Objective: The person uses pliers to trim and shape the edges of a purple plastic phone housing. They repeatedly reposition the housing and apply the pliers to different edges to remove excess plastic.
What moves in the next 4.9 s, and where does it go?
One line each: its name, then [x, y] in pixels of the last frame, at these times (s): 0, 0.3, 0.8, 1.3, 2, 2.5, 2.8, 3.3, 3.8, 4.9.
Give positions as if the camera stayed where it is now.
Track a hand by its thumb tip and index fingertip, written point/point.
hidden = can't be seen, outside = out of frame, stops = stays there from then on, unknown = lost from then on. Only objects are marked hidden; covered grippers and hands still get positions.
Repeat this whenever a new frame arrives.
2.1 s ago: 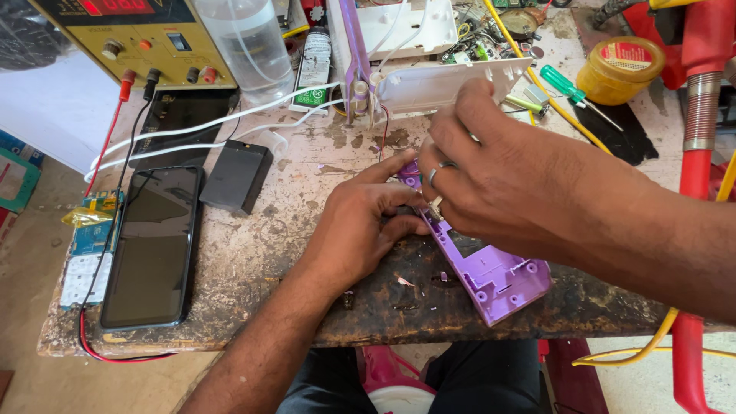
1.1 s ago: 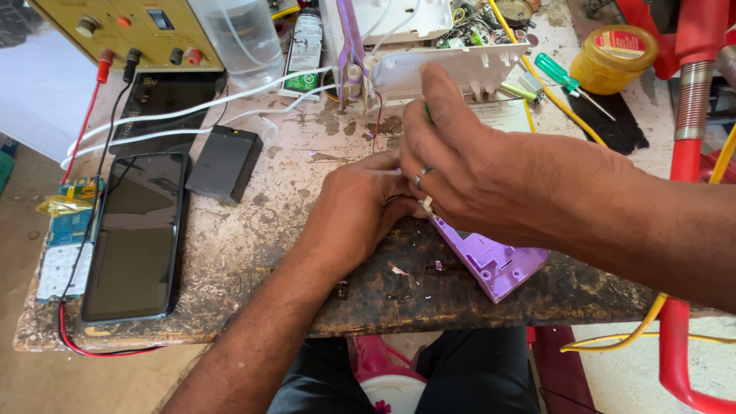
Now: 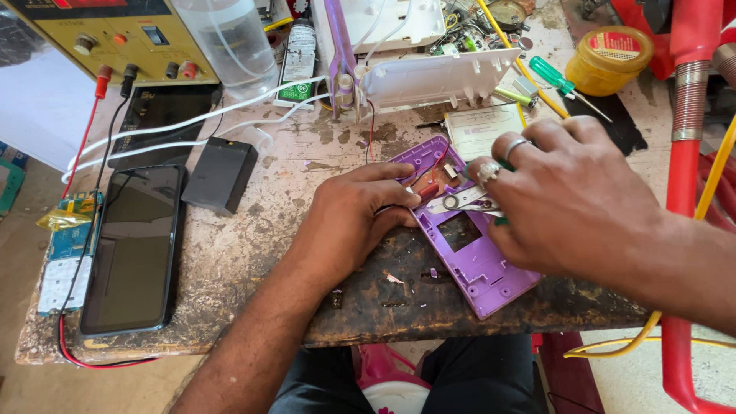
purple plastic phone housing: [465, 230] [464, 223] [457, 206] [458, 203] [461, 210] [458, 206] [456, 203] [460, 216] [459, 217] [465, 230]
green-handled cutting pliers: [471, 201] [478, 218] [474, 226] [474, 226] [477, 227] [472, 216] [469, 221] [471, 222] [470, 221] [452, 205]
right hand: [497, 221]/[489, 163] [505, 245]/[514, 194] [488, 264]/[530, 243] [484, 262]/[522, 229] [483, 261]/[512, 224] [484, 255]/[514, 215] [480, 258]/[514, 223] [484, 256]/[524, 228] [483, 258]/[511, 217] [479, 197]/[474, 174]

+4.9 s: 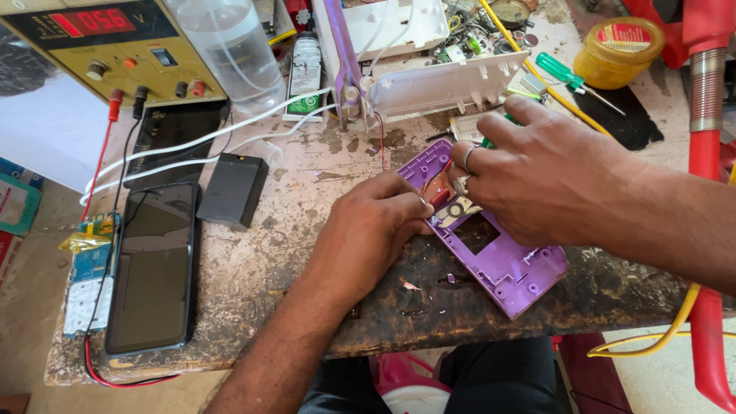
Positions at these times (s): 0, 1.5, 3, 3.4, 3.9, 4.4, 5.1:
right hand: [492, 198]/[485, 175] [506, 232]/[526, 214] [508, 226]/[517, 204] [507, 218]/[514, 198] [511, 221]/[521, 202] [502, 225]/[513, 200] [493, 219]/[506, 201]

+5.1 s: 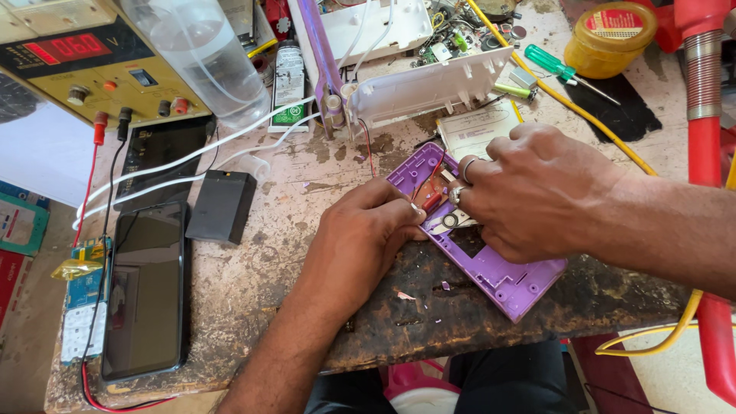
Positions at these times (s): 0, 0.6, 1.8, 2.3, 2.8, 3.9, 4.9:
purple plastic phone housing: [474, 236] [475, 234] [499, 228] [457, 211] [435, 226] [413, 199] [410, 203]
green-handled cutting pliers: [460, 219] [483, 192] hidden hidden hidden [396, 228] [439, 165]
left hand: [420, 237]/[414, 219] [415, 237]/[420, 215] [444, 224]/[451, 210] [415, 224]/[399, 192] [380, 242]/[373, 195] [398, 271]/[387, 181] [388, 255]/[380, 164]
right hand: [489, 219]/[501, 200] [516, 207]/[525, 168] [580, 276]/[577, 220] unknown

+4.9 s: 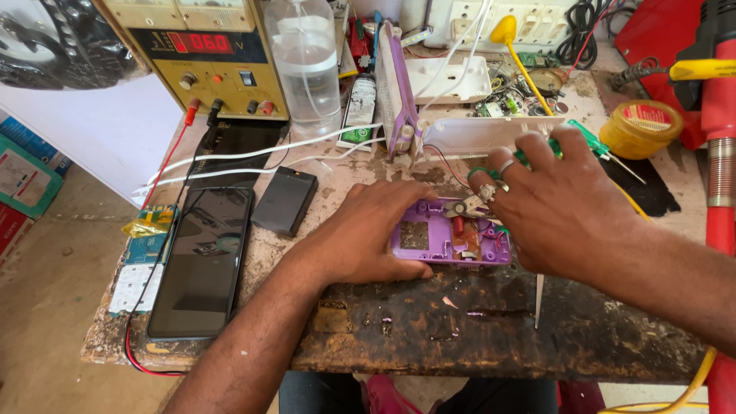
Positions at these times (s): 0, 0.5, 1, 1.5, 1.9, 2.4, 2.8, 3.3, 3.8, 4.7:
right hand: [522, 220]/[480, 167] [514, 222]/[484, 172] [513, 239]/[500, 189] [519, 230]/[503, 192] [530, 234]/[486, 176] [536, 222]/[497, 172] [534, 220]/[486, 171] [525, 227]/[514, 186] [526, 214]/[476, 169] [510, 186]/[478, 166]

